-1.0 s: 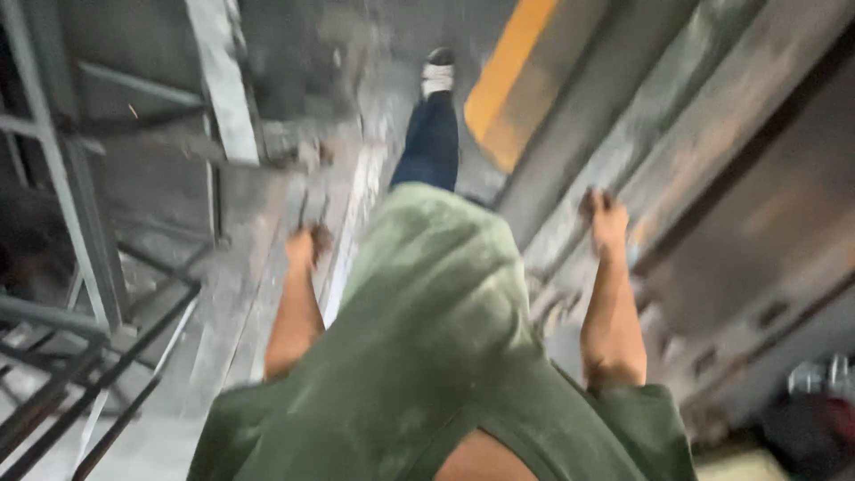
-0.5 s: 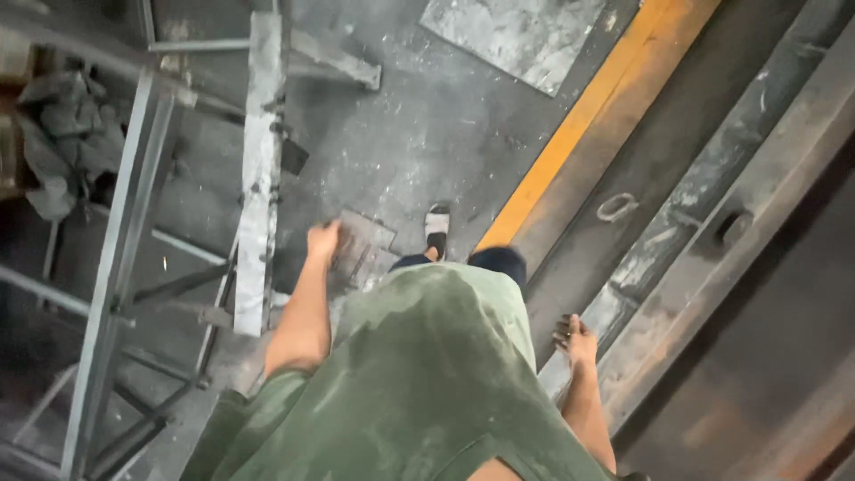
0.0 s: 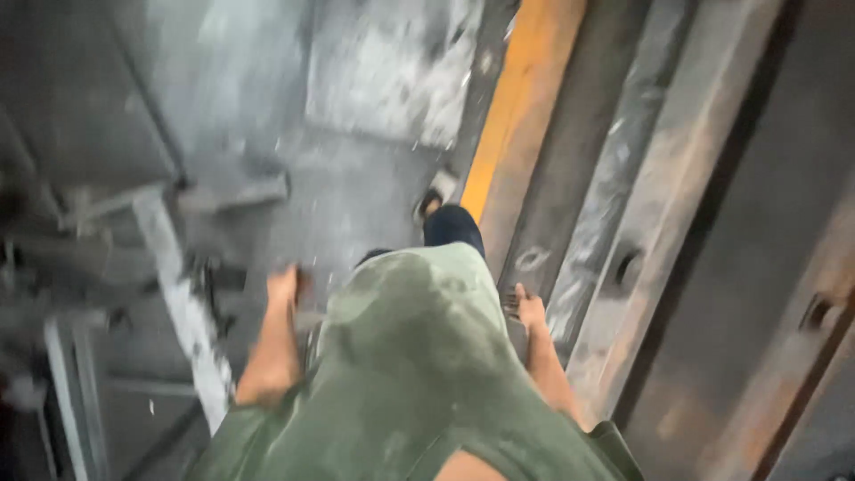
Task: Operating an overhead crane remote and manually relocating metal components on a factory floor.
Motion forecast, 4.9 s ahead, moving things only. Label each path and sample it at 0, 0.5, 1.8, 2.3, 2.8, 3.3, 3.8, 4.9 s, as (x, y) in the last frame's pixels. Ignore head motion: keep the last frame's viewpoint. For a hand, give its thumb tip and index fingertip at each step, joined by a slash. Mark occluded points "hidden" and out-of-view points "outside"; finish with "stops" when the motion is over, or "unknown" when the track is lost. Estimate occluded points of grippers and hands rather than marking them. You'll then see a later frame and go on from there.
left hand: (296, 261)/(303, 267) (304, 84)/(311, 89) outside outside outside outside outside outside
right hand: (521, 277)/(519, 289) (581, 92)/(573, 110) outside outside outside outside outside outside

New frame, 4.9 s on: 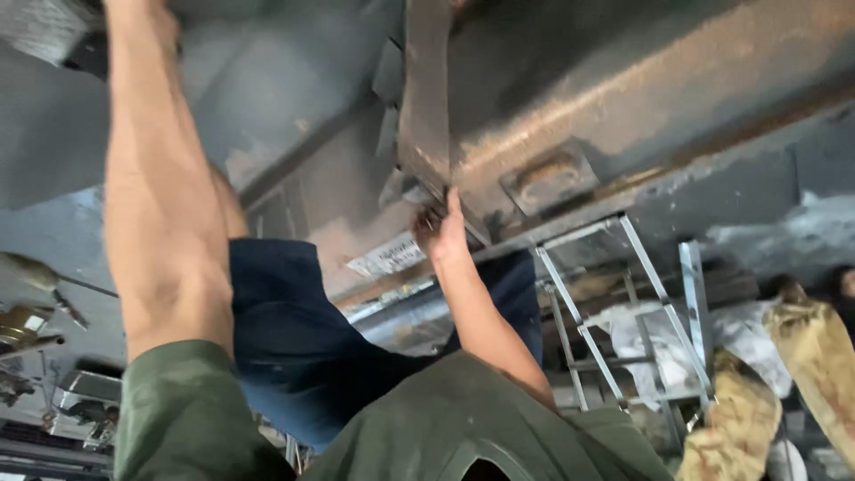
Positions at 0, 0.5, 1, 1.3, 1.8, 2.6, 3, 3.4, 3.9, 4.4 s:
rusty V-shaped steel plate: (427, 73) (439, 59) (432, 31) (405, 1) (429, 175) (562, 239) (545, 252) (566, 270) (569, 340) (720, 405)
left hand: (143, 37)/(131, 34) outside unknown
right hand: (455, 187)/(433, 198) (484, 175)/(460, 176) (493, 194)/(473, 187) (505, 216)/(489, 208) (612, 420)/(586, 399) (577, 461)/(563, 454) (582, 440)/(571, 431) (569, 449)/(560, 442) (512, 472)/(506, 459) outside

